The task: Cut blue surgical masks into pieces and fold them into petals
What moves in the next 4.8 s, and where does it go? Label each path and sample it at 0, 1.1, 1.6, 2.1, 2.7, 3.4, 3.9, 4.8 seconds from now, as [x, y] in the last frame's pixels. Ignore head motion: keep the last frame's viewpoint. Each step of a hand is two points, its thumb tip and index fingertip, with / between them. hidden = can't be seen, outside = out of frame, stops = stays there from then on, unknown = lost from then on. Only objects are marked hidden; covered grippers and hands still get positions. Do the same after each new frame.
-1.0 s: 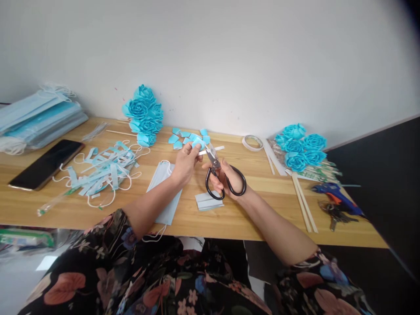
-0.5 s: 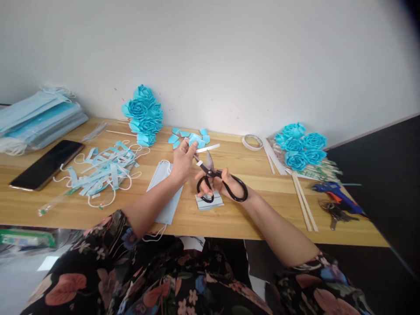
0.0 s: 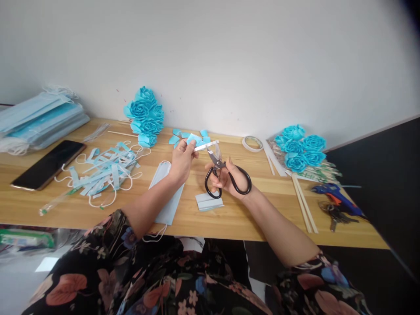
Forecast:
black-handled scissors: [221, 168] [223, 167] [220, 170] [223, 166] [223, 167] [273, 151] [255, 179] [234, 181]
small blue mask piece: [192, 139] [191, 138] [191, 138] [193, 140] [193, 139] [222, 145] [227, 148] [199, 157]
thin metal ring with white tape: [205, 146] [203, 145] [204, 145] [206, 146] [206, 145] [231, 157] [223, 157] [216, 154]
left hand: [197, 138]/[195, 144] [196, 137]/[194, 143] [196, 136]/[193, 144] [199, 137]/[196, 146] [198, 138]/[195, 144] [223, 147]/[219, 149] [225, 149]/[220, 151] [200, 157]/[200, 162]
right hand: [226, 154]/[205, 169] [232, 158]/[206, 166] [231, 158]/[203, 173] [230, 151]/[205, 166] [229, 155]/[204, 166] [300, 144]/[253, 136] [262, 171]/[238, 174] [242, 182]/[242, 184]

